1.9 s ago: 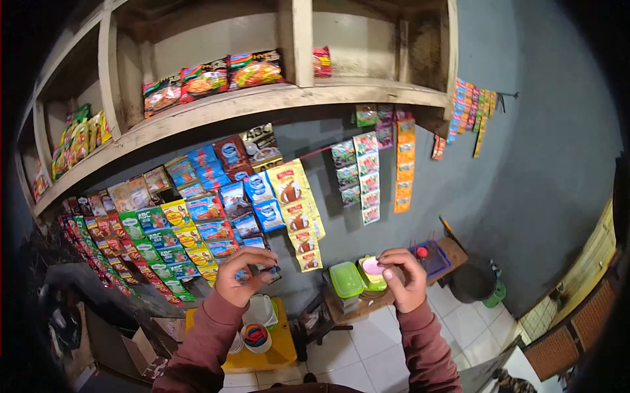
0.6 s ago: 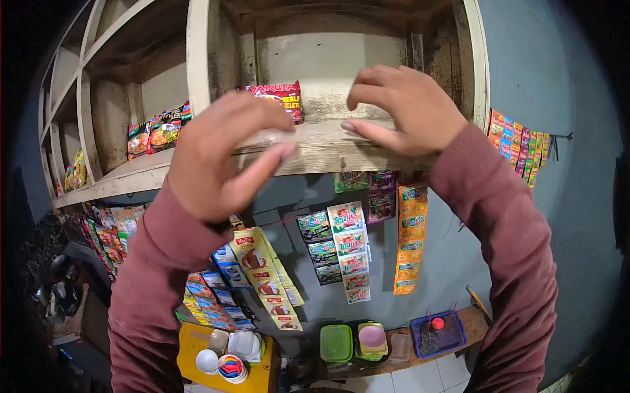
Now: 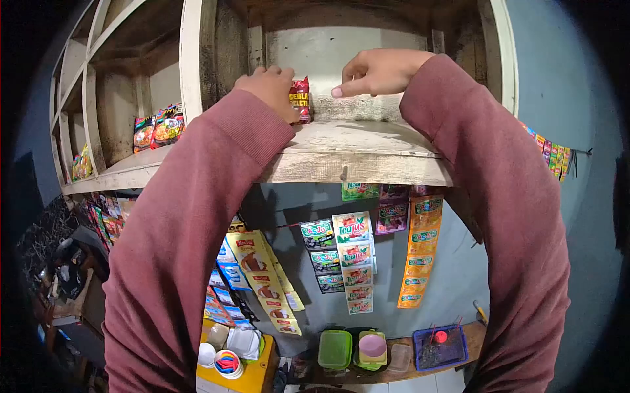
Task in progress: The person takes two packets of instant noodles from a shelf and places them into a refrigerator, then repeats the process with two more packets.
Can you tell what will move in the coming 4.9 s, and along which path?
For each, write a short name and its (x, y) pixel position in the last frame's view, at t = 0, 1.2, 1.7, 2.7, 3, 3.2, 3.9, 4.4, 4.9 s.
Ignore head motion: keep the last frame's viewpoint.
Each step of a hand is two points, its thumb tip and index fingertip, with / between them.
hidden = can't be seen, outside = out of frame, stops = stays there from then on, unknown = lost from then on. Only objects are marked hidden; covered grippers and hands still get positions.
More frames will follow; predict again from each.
red Sakura noodle packet: (291, 101) (291, 98) (291, 99) (298, 101) (305, 95) (317, 77) (217, 344) (207, 363) (213, 361)
red Sakura noodle packet: hidden hidden hidden (339, 103) (349, 74) (373, 20) (365, 384) (265, 363) (286, 364)
left hand: (296, 108)/(288, 75) (281, 116)/(276, 78) (279, 114)/(275, 78) (283, 113)/(288, 85) (296, 106)/(297, 79) (309, 90)/(305, 65) (214, 345)/(216, 328) (205, 376)/(197, 353) (209, 368)/(204, 357)
right hand: (336, 97)/(356, 85) (313, 96)/(292, 84) (313, 93)/(306, 82) (335, 100)/(334, 76) (349, 76)/(351, 55) (379, 29)/(394, 12) (368, 390)/(370, 380) (266, 373)/(274, 355) (294, 365)/(295, 357)

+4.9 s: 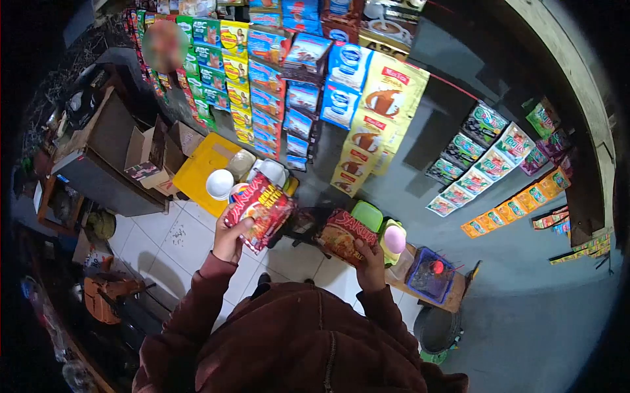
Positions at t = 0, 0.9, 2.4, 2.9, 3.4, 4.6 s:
red Sakura noodle packet: (259, 211) (201, 276) (110, 289) (81, 299) (67, 281) (45, 261)
red Sakura noodle packet: (346, 237) (261, 233) (125, 227) (88, 243) (69, 231) (53, 218)
left hand: (253, 222)/(247, 203) (202, 279)/(196, 272) (107, 291)/(110, 295) (79, 301)/(82, 305) (65, 281)/(68, 286) (43, 260)/(46, 266)
right hand: (357, 242)/(358, 232) (269, 227)/(259, 222) (124, 217)/(124, 222) (86, 233)/(87, 237) (68, 220)/(68, 226) (51, 209)/(52, 215)

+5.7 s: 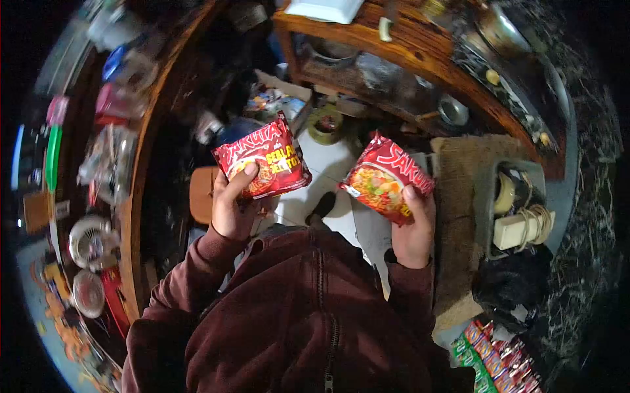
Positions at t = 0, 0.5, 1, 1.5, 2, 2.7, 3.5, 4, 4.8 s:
red Sakura noodle packet: (264, 160) (424, 130) (432, 131) (413, 137) (386, 136) (382, 146) (355, 217) (350, 236) (394, 191)
red Sakura noodle packet: (387, 180) (440, 199) (413, 217) (359, 258) (362, 252) (337, 242) (303, 288) (302, 307) (357, 229)
gray refrigerator door: (402, 270) (402, 270) (402, 270) (415, 250) (412, 250) (368, 271) (350, 303) (341, 314) (323, 305)
left hand: (252, 170)/(254, 154) (394, 121)/(394, 121) (421, 124)/(433, 134) (421, 125)/(420, 131) (390, 126)/(402, 130) (388, 134)/(392, 143) (361, 191)/(370, 195) (359, 208)/(367, 209) (401, 181)/(400, 178)
right hand: (411, 189)/(407, 169) (453, 210)/(451, 204) (414, 233)/(413, 232) (353, 276)/(356, 273) (357, 272)/(362, 266) (326, 263)/(336, 256) (296, 303)/(303, 298) (297, 322)/(305, 316) (359, 235)/(359, 236)

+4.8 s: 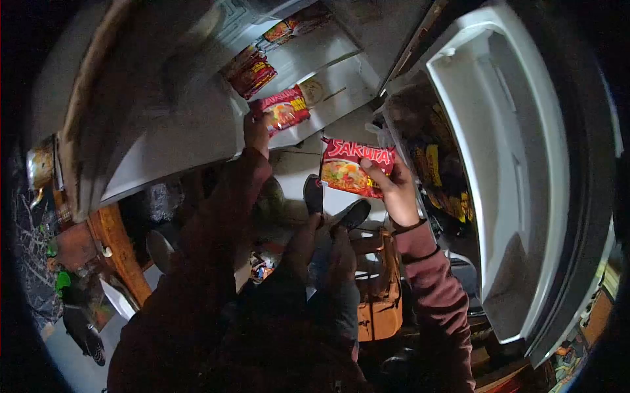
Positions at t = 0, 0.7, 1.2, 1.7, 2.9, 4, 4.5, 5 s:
red Sakura noodle packet: (281, 110) (262, 73) (257, 86) (257, 86) hidden hidden hidden hidden
red Sakura noodle packet: (356, 167) (360, 171) (360, 172) (361, 177) (260, 79) (242, 81) stops
gray refrigerator door: (502, 187) (502, 187) (502, 187) (502, 187) (502, 187) (502, 187) (502, 187) (473, 157)
left hand: (264, 107)/(265, 106) (278, 97)/(270, 72) (297, 105)/(280, 84) (350, 186)/(364, 153) (266, 81)/(254, 61) (285, 123)/(268, 89) (328, 294)/(337, 252) (316, 379)/(320, 357)
right hand: (365, 162)/(368, 154) (368, 165)/(372, 159) (370, 164)/(371, 161) (372, 166)/(371, 157) (378, 176)/(378, 163) (380, 193)/(378, 178) (473, 387)/(514, 337) (502, 388)/(545, 359)

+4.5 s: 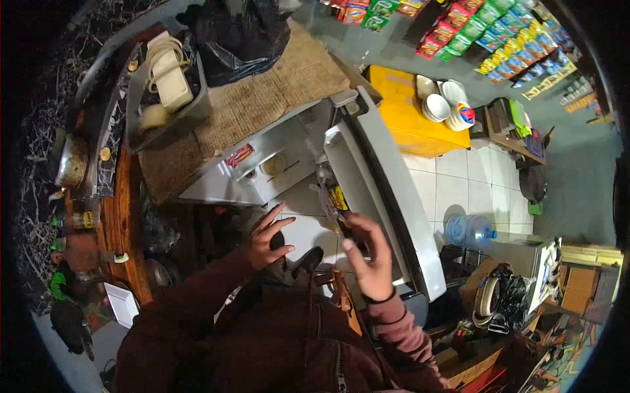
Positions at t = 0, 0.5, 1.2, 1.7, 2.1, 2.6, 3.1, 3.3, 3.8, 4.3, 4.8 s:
gray refrigerator door: (386, 192) (362, 191) (313, 187) (289, 172) (276, 170) (277, 167) (283, 161) (276, 162) stops
left hand: (291, 251)/(293, 223) (287, 259)/(288, 234) (281, 288)/(285, 272) (242, 276)/(247, 262) (226, 263)/(233, 247) (241, 245)/(244, 232) (330, 202)/(322, 183) (366, 198)/(361, 178) (381, 163)/(379, 148) (435, 153)/(437, 141) (513, 157)/(513, 149)
right hand: (345, 242)/(352, 221) (377, 260)/(389, 238) (300, 266)/(303, 244) (250, 235)/(251, 217) (228, 219)/(228, 203) (289, 231)/(296, 211) (383, 266)/(387, 258) (396, 235)/(400, 225) (415, 165)/(417, 150) (471, 150)/(473, 136) (518, 171)/(517, 162)

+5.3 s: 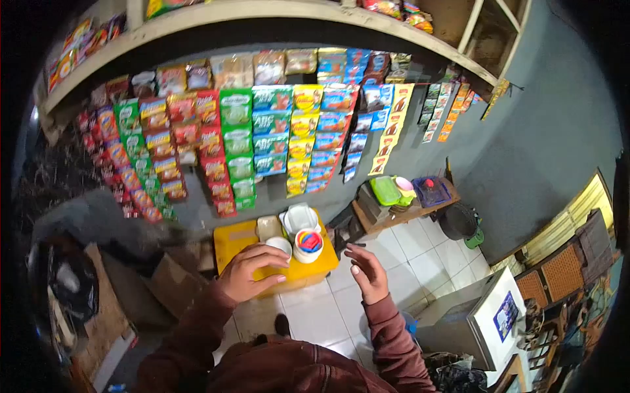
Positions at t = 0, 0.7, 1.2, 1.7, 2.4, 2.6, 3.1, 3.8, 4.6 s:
black Hype Abis noodle packet: hidden (378, 5) (378, 5) (375, 5) (374, 4) (376, 4) (372, 3) outside (268, 257)
dark Indomie noodle packet: hidden (419, 19) (419, 19) (416, 17) (420, 18) (420, 17) (419, 18) (424, 12) (378, 179)
left hand: (283, 278)/(284, 267) (374, 90)/(384, 75) (401, 7)/outside (388, 6)/outside (385, 3)/outside (389, 7)/outside (377, 4)/outside (385, 8)/outside (280, 258)/(249, 249)
right hand: (352, 268)/(353, 248) (452, 93)/(452, 76) (436, 23)/(435, 15) (419, 22)/(420, 8) (424, 24)/(428, 10) (423, 24)/(427, 9) (424, 25)/(426, 10) (426, 20)/(433, 10) (380, 179)/(374, 165)

